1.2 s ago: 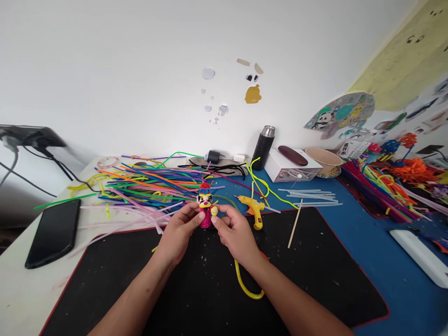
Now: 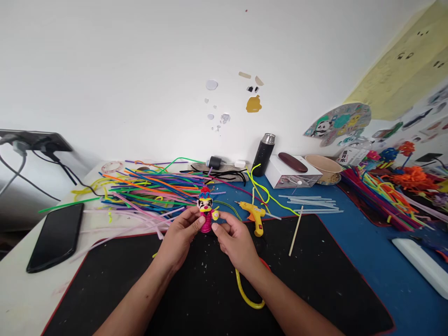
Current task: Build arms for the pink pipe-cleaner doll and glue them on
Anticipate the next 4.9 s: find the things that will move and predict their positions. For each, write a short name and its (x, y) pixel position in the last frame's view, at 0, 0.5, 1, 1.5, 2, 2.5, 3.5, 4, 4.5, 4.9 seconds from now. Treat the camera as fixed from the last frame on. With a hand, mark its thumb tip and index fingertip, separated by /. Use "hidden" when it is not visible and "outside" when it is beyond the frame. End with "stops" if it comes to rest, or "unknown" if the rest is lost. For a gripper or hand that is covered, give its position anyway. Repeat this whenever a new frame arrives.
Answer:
pink pipe-cleaner doll: (206, 210) (206, 210) (202, 208) (200, 210) (203, 210) (207, 210) (183, 195) stops
yellow pipe cleaner: hidden hidden hidden hidden hidden hidden (197, 221) (197, 221) (189, 239) (191, 242)
left hand: (207, 218)/(204, 211) (207, 217)/(204, 211) (205, 216)/(199, 210) (204, 216)/(197, 210) (204, 217)/(201, 208) (211, 225)/(211, 211) (185, 206)/(176, 201) (188, 207)/(180, 202) (188, 208)/(185, 201) (188, 208)/(185, 201)
right hand: (212, 222)/(210, 216) (213, 222)/(211, 214) (212, 224)/(211, 217) (206, 224)/(204, 222) (208, 225)/(205, 226) (213, 226)/(207, 227) (222, 225)/(223, 237) (210, 223)/(208, 226) (203, 219)/(206, 216) (205, 222)/(207, 221)

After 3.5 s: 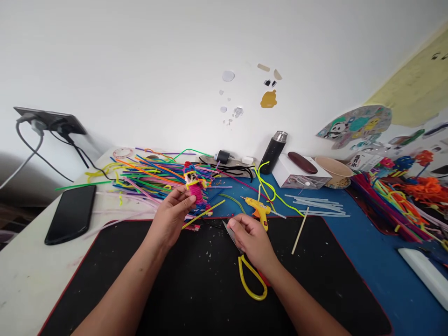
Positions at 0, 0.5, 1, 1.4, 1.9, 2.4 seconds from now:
pink pipe-cleaner doll: (194, 185) (195, 185) (196, 184) (196, 185) (201, 187) (204, 189)
yellow pipe cleaner: (204, 213) (204, 213) (196, 228) (198, 231) (206, 222) (212, 228)
left hand: (196, 196)/(187, 190) (199, 197)/(190, 192) (199, 197)/(195, 191) (199, 198)/(195, 191) (204, 201)/(199, 194) (207, 202)/(201, 195)
right hand: (230, 218)/(230, 229) (216, 215)/(213, 218) (209, 211)/(212, 208) (211, 214)/(213, 213) (220, 209)/(222, 210) (231, 218)/(233, 218)

